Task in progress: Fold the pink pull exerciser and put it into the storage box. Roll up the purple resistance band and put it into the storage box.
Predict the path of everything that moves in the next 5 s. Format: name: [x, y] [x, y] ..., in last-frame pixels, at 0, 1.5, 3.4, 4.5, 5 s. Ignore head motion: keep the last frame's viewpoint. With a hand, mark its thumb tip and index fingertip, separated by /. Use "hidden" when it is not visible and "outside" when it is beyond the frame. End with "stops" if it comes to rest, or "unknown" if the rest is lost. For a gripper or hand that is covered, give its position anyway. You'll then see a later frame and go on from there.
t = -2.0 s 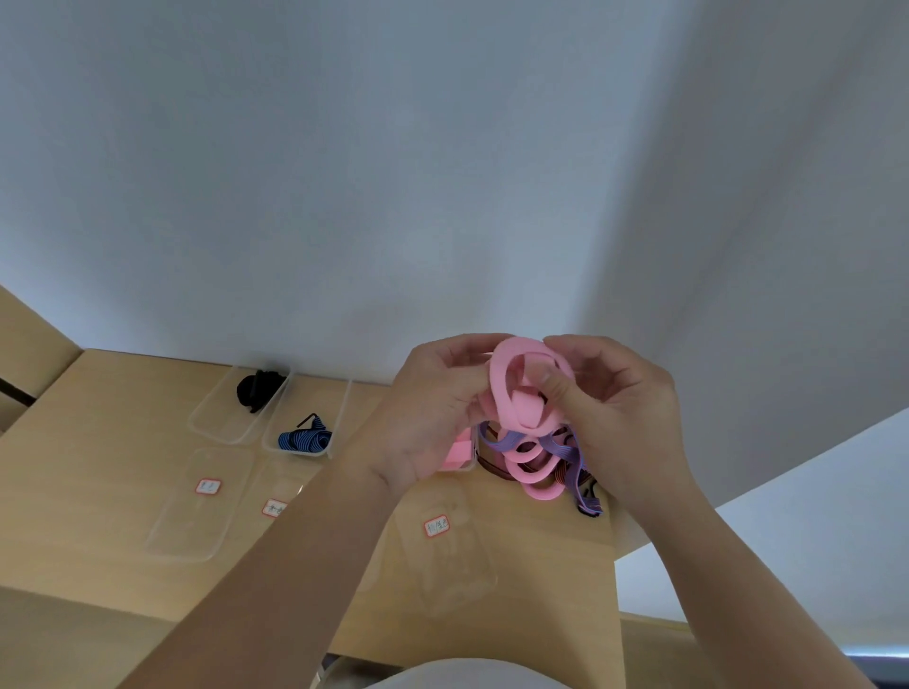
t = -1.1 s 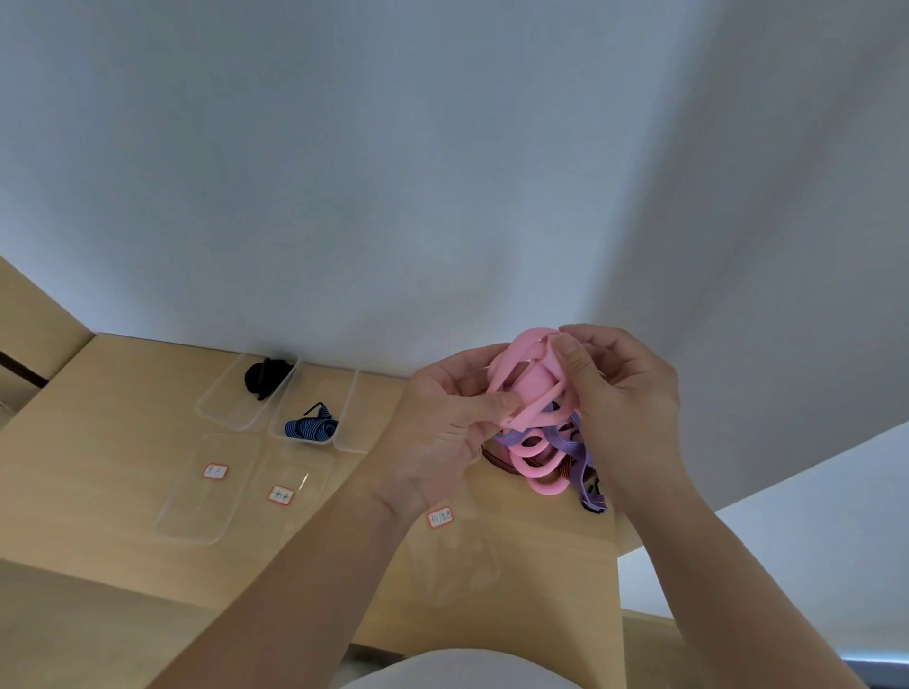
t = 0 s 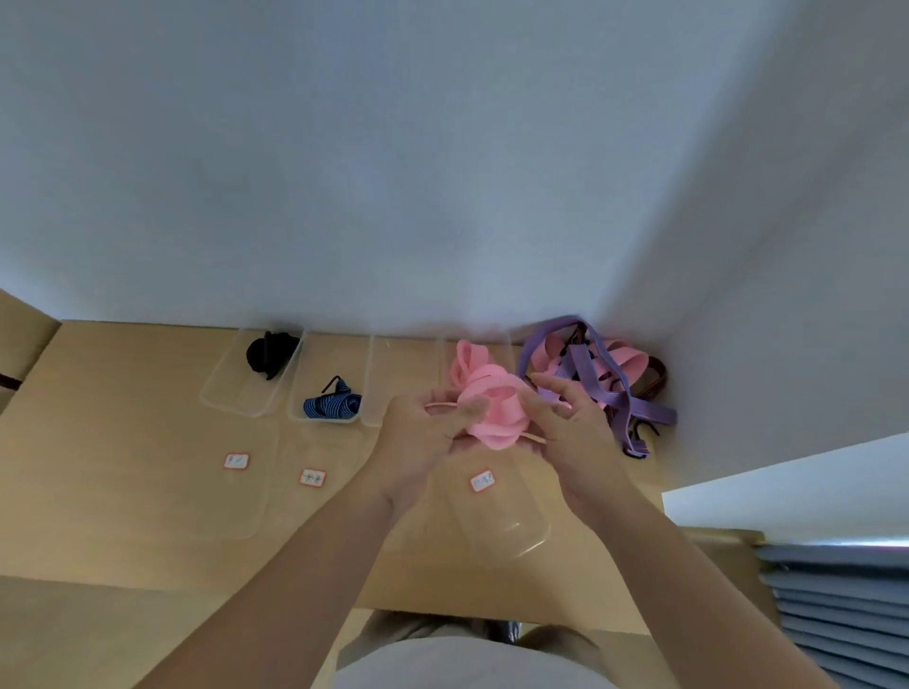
pink pull exerciser: [494, 406] [454, 367] [495, 416] stops
purple striped resistance band with hooks: [589, 374] [589, 374] [597, 373] [645, 426] [685, 444]
left hand: [487, 403]/[475, 397] [464, 362]/[473, 352] [583, 374]/[585, 376] [613, 334]/[578, 297] [631, 344]/[572, 306]
right hand: [522, 391]/[526, 378] [471, 375]/[479, 348] [577, 386]/[577, 394] [616, 481]/[635, 493] [657, 444]/[636, 437]

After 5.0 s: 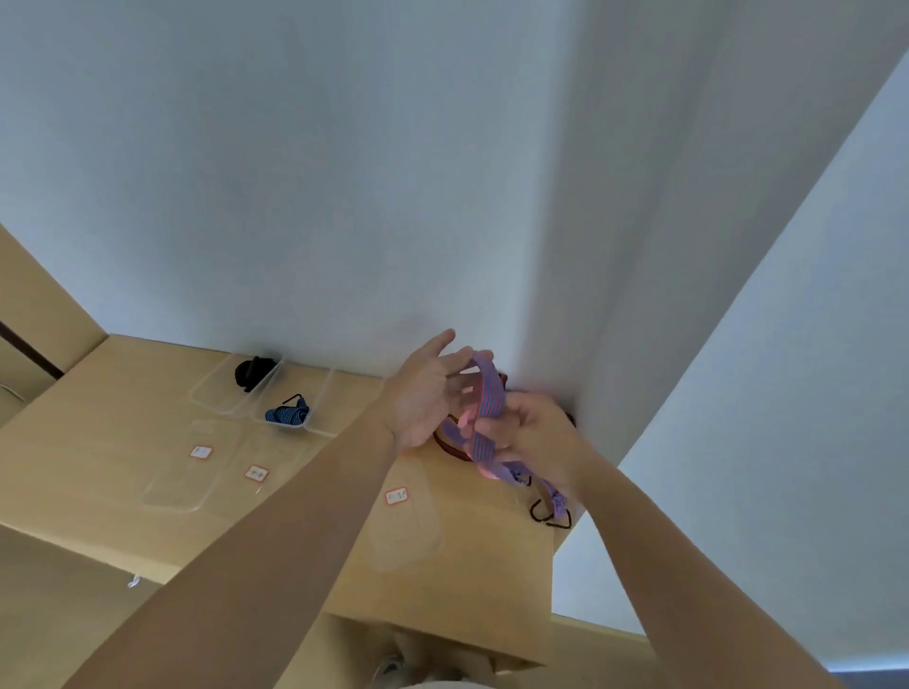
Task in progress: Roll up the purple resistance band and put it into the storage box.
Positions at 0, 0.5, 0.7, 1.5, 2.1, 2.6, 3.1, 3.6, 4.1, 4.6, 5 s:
purple striped resistance band with hooks: [487, 419] [465, 363] [475, 363] [445, 387] [484, 319] [492, 306] [495, 285] [490, 274] [491, 266] [482, 254] [451, 239]
left hand: [473, 354]/[452, 333] [466, 403]/[473, 396] [444, 419]/[461, 417] [423, 389]/[445, 327] [477, 317]/[484, 288] [466, 306]/[477, 307] [470, 296]/[458, 267] [464, 292]/[459, 249] [451, 278]/[450, 247] [440, 261]/[430, 235] [430, 245]/[434, 220]
right hand: [483, 429]/[474, 426] [483, 290]/[483, 285] [504, 285]/[503, 282] [528, 352]/[529, 352] [483, 333]/[493, 345] [486, 291]/[475, 285] [494, 259]/[478, 250] [502, 241]/[503, 239] [511, 252]/[504, 250] [492, 258]/[486, 246] [449, 260]/[441, 261]

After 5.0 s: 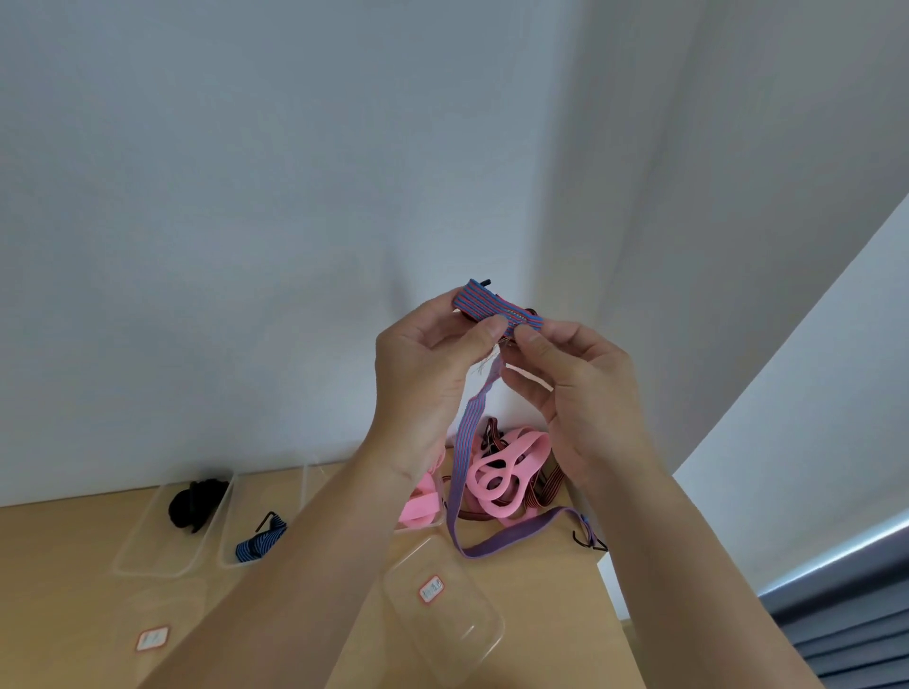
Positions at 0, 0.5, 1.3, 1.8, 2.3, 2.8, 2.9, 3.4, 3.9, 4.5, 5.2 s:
purple striped resistance band with hooks: [496, 310] [479, 315] [473, 334] [528, 336] [535, 342] [511, 298] [539, 310] [578, 331] [557, 281] [486, 326] [550, 295]
left hand: [497, 323]/[491, 296] [470, 323]/[478, 291] [464, 336]/[479, 277] [494, 361]/[498, 345] [523, 330]/[511, 276] [491, 285]/[486, 256] [490, 287]/[493, 285] [571, 327]/[548, 311] [546, 278]/[523, 245] [488, 292]/[469, 263] [520, 299]/[538, 261]
right hand: [519, 334]/[522, 339] [496, 355]/[511, 371] [506, 351]/[487, 349] [540, 316]/[551, 315] [553, 334]/[534, 301] [553, 345]/[539, 317] [587, 328]/[576, 307] [593, 293]/[589, 304] [588, 302]/[590, 274] [496, 259]/[496, 277] [552, 276]/[538, 325]

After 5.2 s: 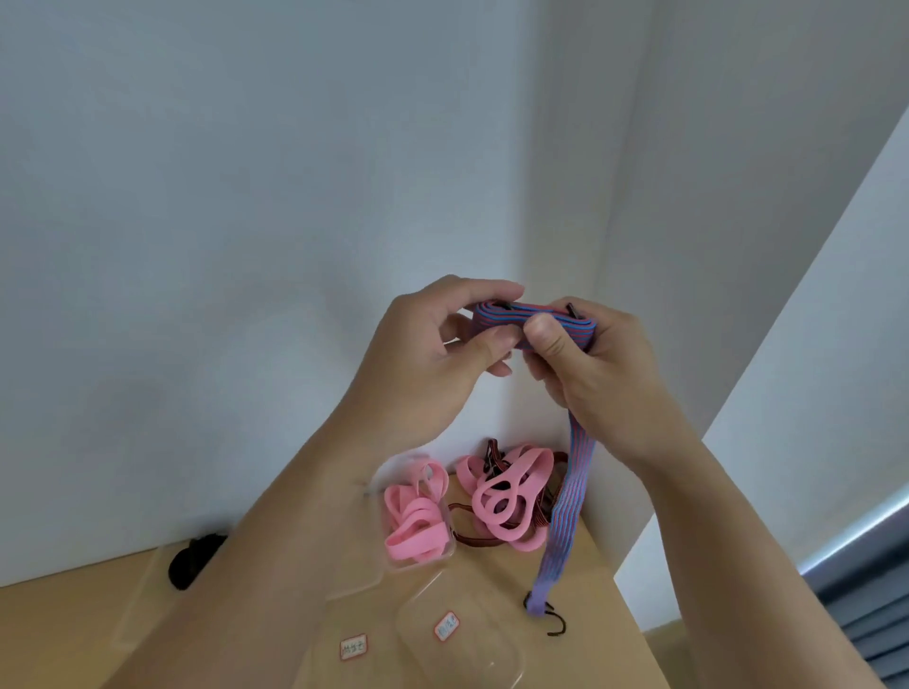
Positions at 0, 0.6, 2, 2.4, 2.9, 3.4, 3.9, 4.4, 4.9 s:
purple striped resistance band with hooks: [534, 322] [561, 347] [547, 375] [515, 388] [525, 414] [602, 416] [655, 379] [671, 382] [640, 377]
left hand: [506, 328]/[519, 291] [512, 345]/[543, 312] [515, 373]/[498, 358] [494, 396]/[490, 368] [524, 401]/[519, 405] [559, 424]/[577, 396] [638, 390]/[634, 412] [659, 426]/[641, 351] [622, 411]/[621, 377]
right hand: [535, 305]/[526, 351] [548, 298]/[551, 349] [531, 342]/[508, 392] [544, 337]/[505, 406] [557, 377]/[525, 445] [611, 364]/[590, 437] [710, 347]/[677, 433] [693, 323]/[676, 395] [654, 345]/[637, 413]

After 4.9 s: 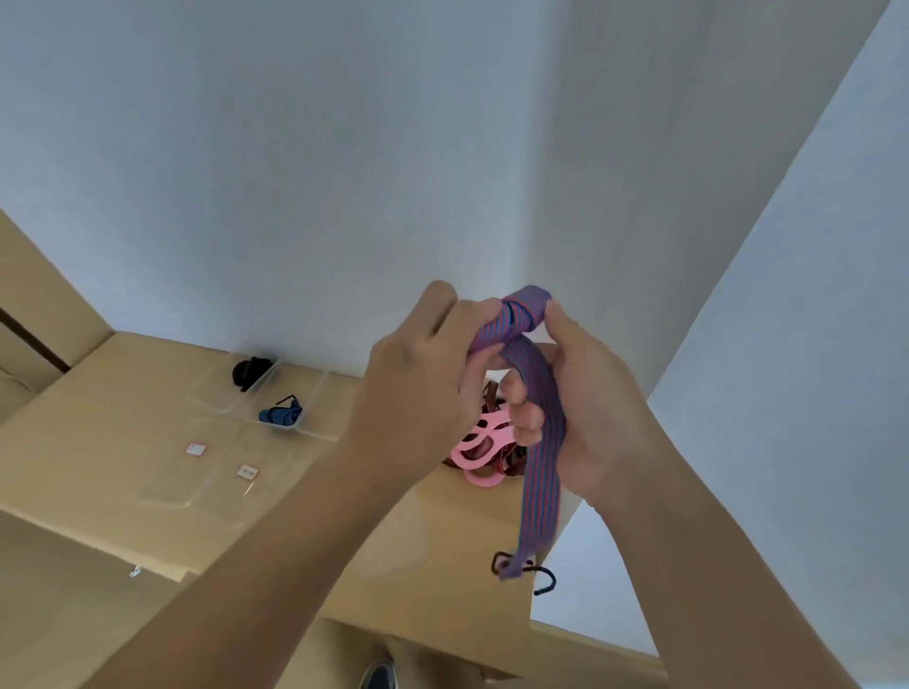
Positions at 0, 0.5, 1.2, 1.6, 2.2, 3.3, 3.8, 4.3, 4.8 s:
purple striped resistance band with hooks: [511, 322] [522, 294] [475, 241] [434, 236] [342, 257] [366, 207] [402, 213] [380, 285] [339, 300]
left hand: [480, 347]/[488, 314] [500, 303]/[498, 307] [444, 248]/[451, 257] [403, 250]/[416, 239] [329, 282]/[362, 239] [358, 204]/[372, 206] [380, 179]/[397, 193] [383, 252]/[364, 254] [356, 296]/[350, 283]
right hand: [542, 299]/[492, 353] [541, 265]/[510, 357] [471, 218]/[427, 266] [432, 200]/[404, 257] [307, 271]/[336, 282] [375, 255]/[399, 204] [404, 269]/[399, 273] [421, 307]/[403, 286] [384, 271]/[373, 297]

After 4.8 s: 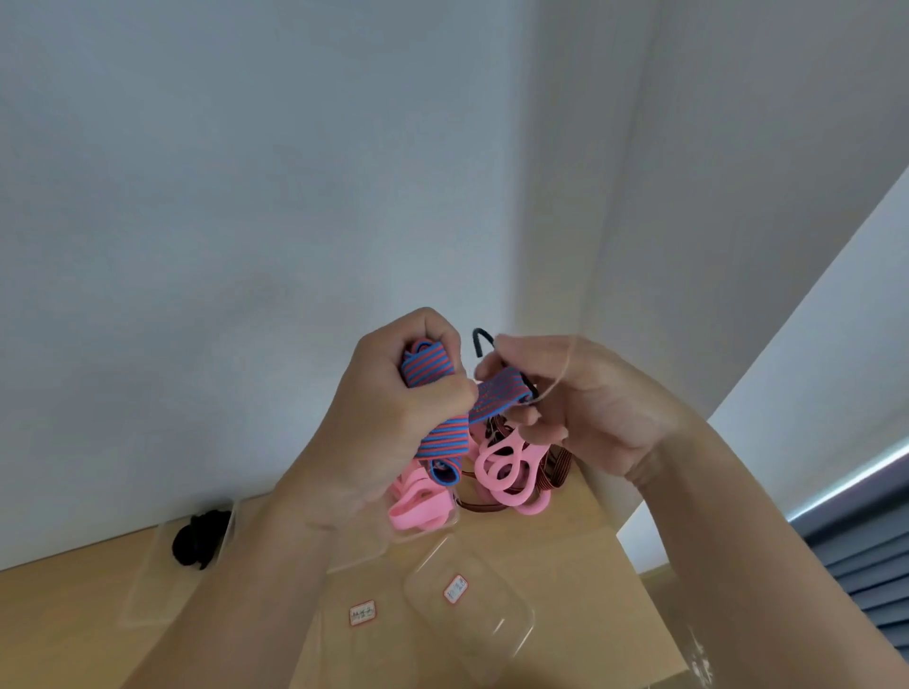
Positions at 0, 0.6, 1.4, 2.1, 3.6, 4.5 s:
purple striped resistance band with hooks: [443, 408] [442, 406] [450, 406] [507, 396] [485, 385] [449, 396]
left hand: [467, 393]/[450, 381] [449, 391]/[435, 382] [454, 381]/[441, 371] [475, 355]/[483, 373] [484, 413]/[498, 337] [463, 451]/[473, 335]
right hand: [490, 349]/[478, 385] [529, 300]/[508, 331] [493, 358]/[481, 394] [559, 365]/[521, 391] [500, 374]/[508, 409] [489, 429]/[481, 421]

